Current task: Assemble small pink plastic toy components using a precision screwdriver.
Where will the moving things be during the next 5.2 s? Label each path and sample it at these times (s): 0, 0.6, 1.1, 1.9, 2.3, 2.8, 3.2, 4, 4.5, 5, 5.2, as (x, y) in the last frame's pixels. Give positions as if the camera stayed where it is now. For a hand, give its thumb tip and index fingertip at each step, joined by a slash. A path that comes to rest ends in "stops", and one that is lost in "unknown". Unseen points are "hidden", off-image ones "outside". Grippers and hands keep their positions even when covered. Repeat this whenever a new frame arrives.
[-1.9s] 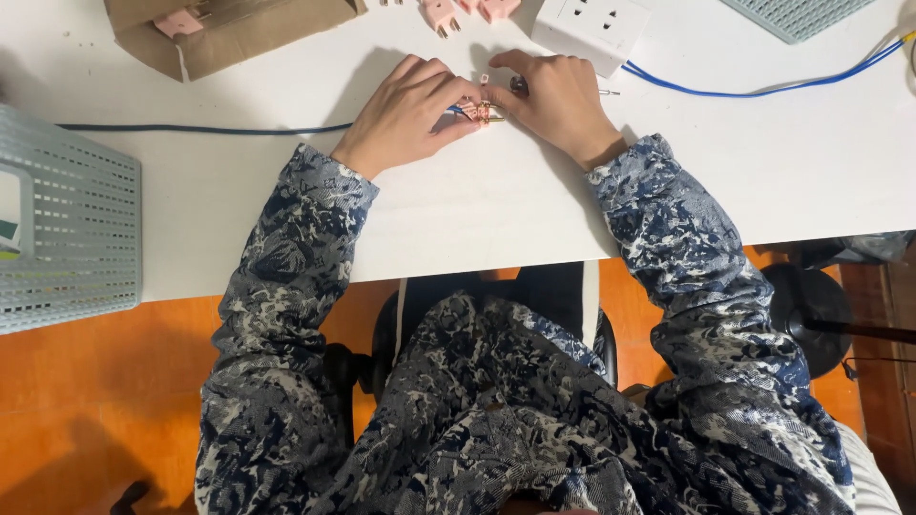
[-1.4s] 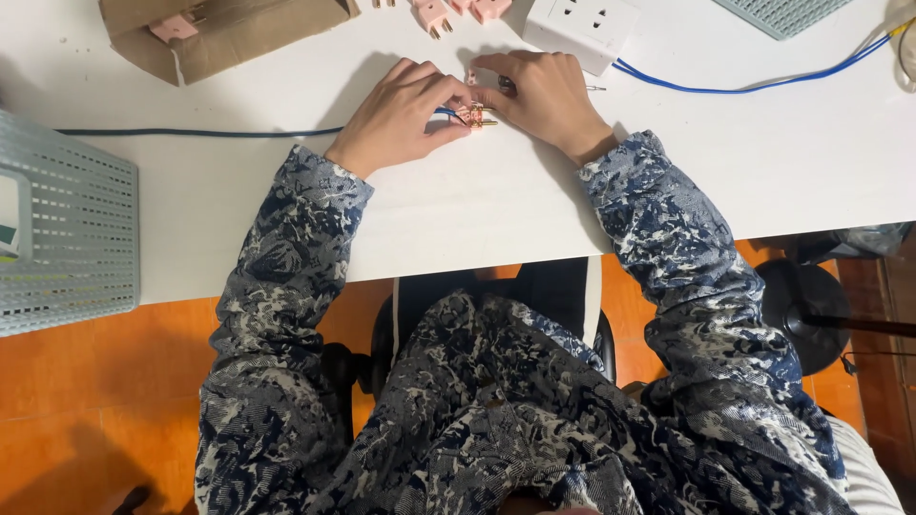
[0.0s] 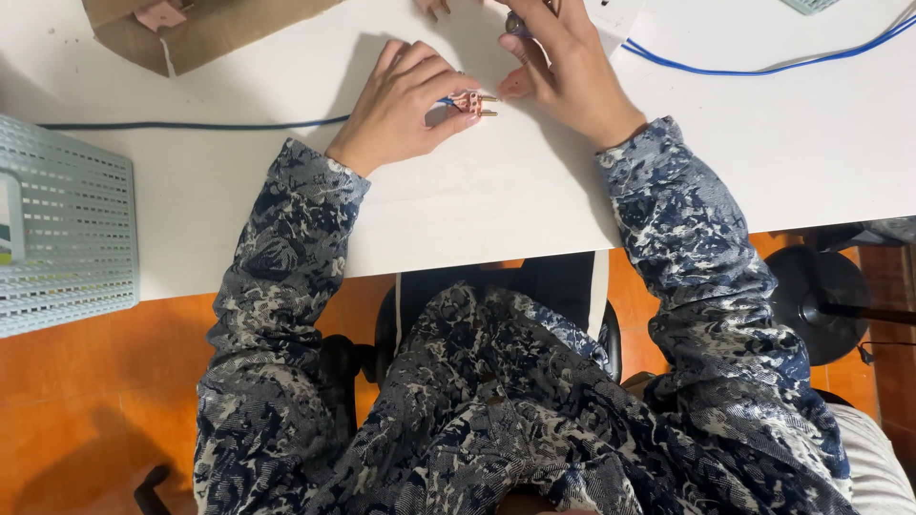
clear-handled screwdriver: (517, 26) (500, 30) (504, 26) (502, 32) (512, 38) (500, 46) (486, 59) (487, 63) (487, 59) (551, 21) (546, 52)
left hand: (477, 115)/(476, 90) (473, 117)/(460, 109) (482, 110)/(467, 95) (481, 107)/(462, 89) (486, 108)/(467, 91) (486, 106)/(467, 93) (479, 102)/(461, 93) (483, 104)/(461, 100) (482, 112)/(468, 100) (483, 110)/(475, 86) (475, 111)/(470, 75)
right hand: (508, 38)/outside (490, 47)/(482, 10) (502, 26)/outside (520, 37)/outside (527, 46)/outside (496, 61)/(497, 22) (477, 71)/(473, 36) (484, 62)/(471, 30) (488, 60)/(475, 33) (534, 24)/outside (526, 62)/(515, 53)

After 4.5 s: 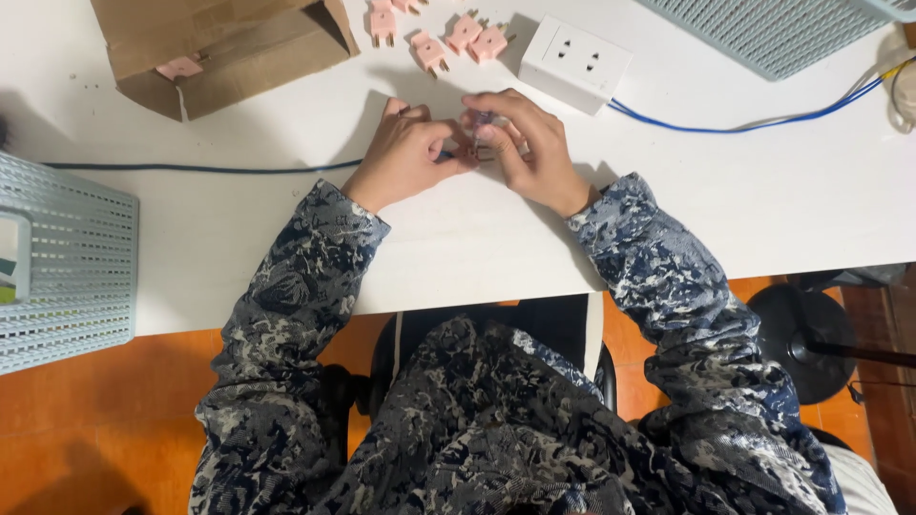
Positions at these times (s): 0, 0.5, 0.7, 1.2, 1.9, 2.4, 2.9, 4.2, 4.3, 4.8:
pink plug body with blue cable: (471, 152) (470, 155) (467, 156) (469, 160) (468, 157) (464, 134) (464, 142) (432, 88) stops
clear-handled screwdriver: (481, 129) (541, 93) (537, 118) (534, 131) (521, 135) (516, 142) (506, 151) (486, 132) (489, 124) (486, 113)
pink plug cover: (505, 140) (505, 140) (505, 140) (501, 132) (483, 126) (475, 133) (466, 143) (430, 91) stops
left hand: (477, 169)/(464, 158) (478, 168)/(471, 146) (471, 170)/(465, 137) (479, 159)/(470, 131) (458, 170)/(455, 148) (458, 147)/(460, 114) (456, 139)/(465, 111) (423, 91)/(435, 67) (428, 90)/(439, 67) (429, 95)/(439, 74)
right hand: (482, 129)/(470, 106) (525, 96)/(515, 71) (518, 127)/(508, 118) (499, 146)/(497, 123) (479, 144)/(480, 106) (473, 148)/(472, 121) (471, 153)/(463, 127) (462, 132)/(461, 126) (464, 129)/(468, 122) (465, 118)/(472, 108)

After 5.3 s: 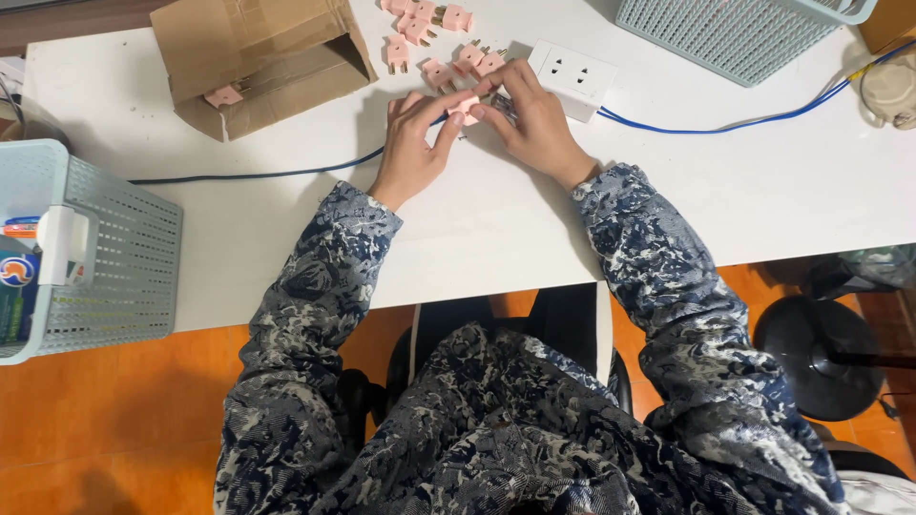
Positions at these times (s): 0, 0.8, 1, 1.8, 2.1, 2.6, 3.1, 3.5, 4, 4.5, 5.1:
pink plug body with blue cable: (465, 110) (452, 112) (455, 110) (450, 86) (461, 97) (457, 102) (455, 107) (459, 98) (457, 89) (442, 82) (398, 58)
clear-handled screwdriver: (504, 104) (487, 107) (492, 103) (494, 131) (492, 129) hidden hidden hidden hidden (514, 84) (499, 71)
pink plug cover: (467, 109) (453, 110) (456, 109) (450, 83) (463, 96) (454, 100) (453, 105) (458, 97) (457, 87) (445, 82) (401, 57)
left hand: (458, 116)/(468, 95) (442, 113)/(458, 95) (443, 115)/(454, 95) (441, 95)/(439, 85) (453, 103)/(450, 97) (454, 103)/(467, 98) (452, 99)/(465, 106) (452, 99)/(466, 86) (451, 96)/(464, 81) (431, 85)/(445, 88) (384, 60)/(394, 66)
right hand: (471, 107)/(478, 90) (452, 107)/(448, 95) (459, 106)/(452, 92) (467, 140)/(472, 134) (475, 135)/(473, 137) (474, 111)/(467, 109) (472, 104)/(471, 100) (475, 98)/(475, 97) (467, 100)/(476, 96) (491, 77)/(493, 49) (490, 77)/(501, 58)

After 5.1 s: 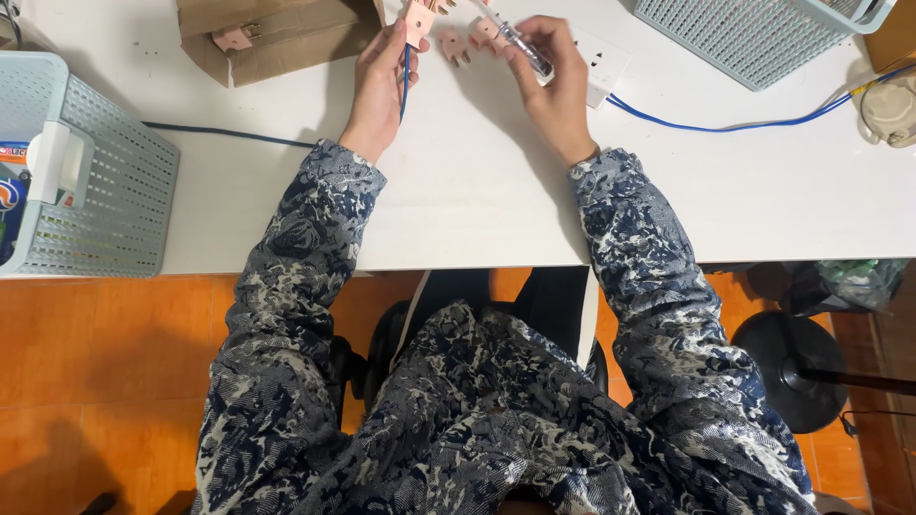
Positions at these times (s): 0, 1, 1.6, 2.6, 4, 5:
pink plug body with blue cable: (417, 23) (425, 37) (431, 33) (432, 31) (436, 41) (436, 39)
clear-handled screwdriver: (518, 43) (490, 64) (489, 66) (482, 55) (489, 68) (487, 69)
pink plug cover: (419, 23) (428, 37) (434, 35) (434, 33) (439, 42) (439, 40)
left hand: (402, 23)/(411, 31) (410, 33)/(419, 41) (419, 39)/(424, 41) (421, 41)/(418, 44) (421, 38)/(431, 41) (427, 44)/(429, 48)
right hand: (509, 48)/(521, 29) (485, 66)/(489, 56) (483, 69)/(491, 63) (487, 64)/(488, 48) (489, 73)/(492, 63) (489, 78)/(494, 70)

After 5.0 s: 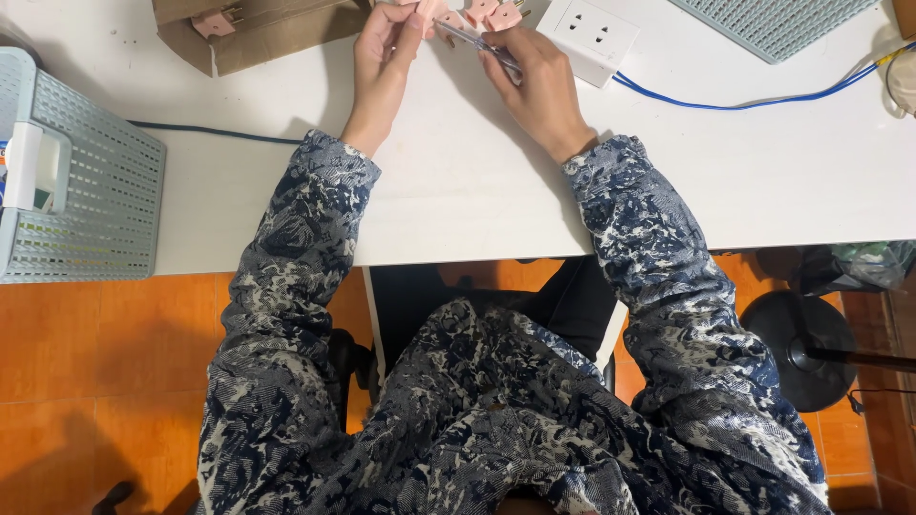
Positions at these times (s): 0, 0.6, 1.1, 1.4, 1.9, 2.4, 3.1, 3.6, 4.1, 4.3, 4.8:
pink plug body with blue cable: (426, 13) (438, 11) (444, 10) (444, 11) (443, 11) (444, 11) (441, 11) (431, 15) (429, 6) outside (421, 10)
clear-handled screwdriver: (481, 44) (484, 37) (486, 37) (497, 39) (494, 38) (488, 37) (492, 46) (475, 55) (482, 45) (492, 24) (481, 43)
pink plug cover: (429, 14) (441, 13) (447, 12) (447, 13) (446, 12) (447, 12) (444, 13) (434, 16) (432, 8) (414, 0) (424, 12)
left hand: (417, 19)/(419, 23) (429, 23)/(426, 26) (431, 25)/(430, 25) (432, 26)/(431, 25) (431, 26)/(431, 24) (432, 26)/(432, 24) (430, 27)/(429, 27) (417, 24)/(421, 19) (416, 19)/(417, 11) (400, 8)/(405, 7) (406, 12)/(413, 12)
right hand: (484, 54)/(488, 45) (494, 42)/(493, 46) (494, 40)/(489, 49) (489, 46)/(497, 38) (488, 45)/(496, 41) (494, 41)/(489, 44) (479, 56)/(497, 44) (477, 60)/(473, 82) (476, 55)/(483, 52) (495, 35)/(491, 23) (482, 50)/(486, 33)

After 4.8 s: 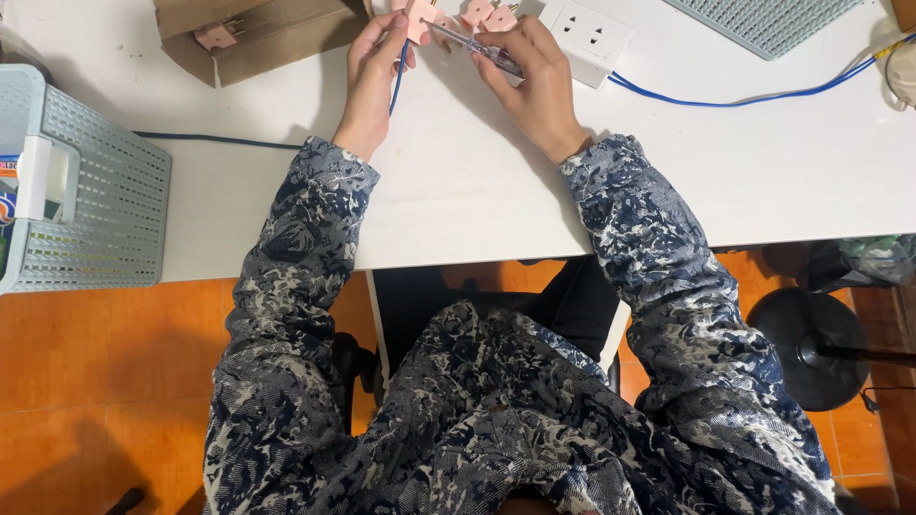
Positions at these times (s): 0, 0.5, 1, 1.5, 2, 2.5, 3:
right hand: (478, 56)/(482, 39) (478, 54)/(475, 44) (478, 53)/(474, 41) (472, 56)/(475, 42) (478, 47)/(483, 82) (471, 59)/(474, 68) (473, 71)/(460, 85)

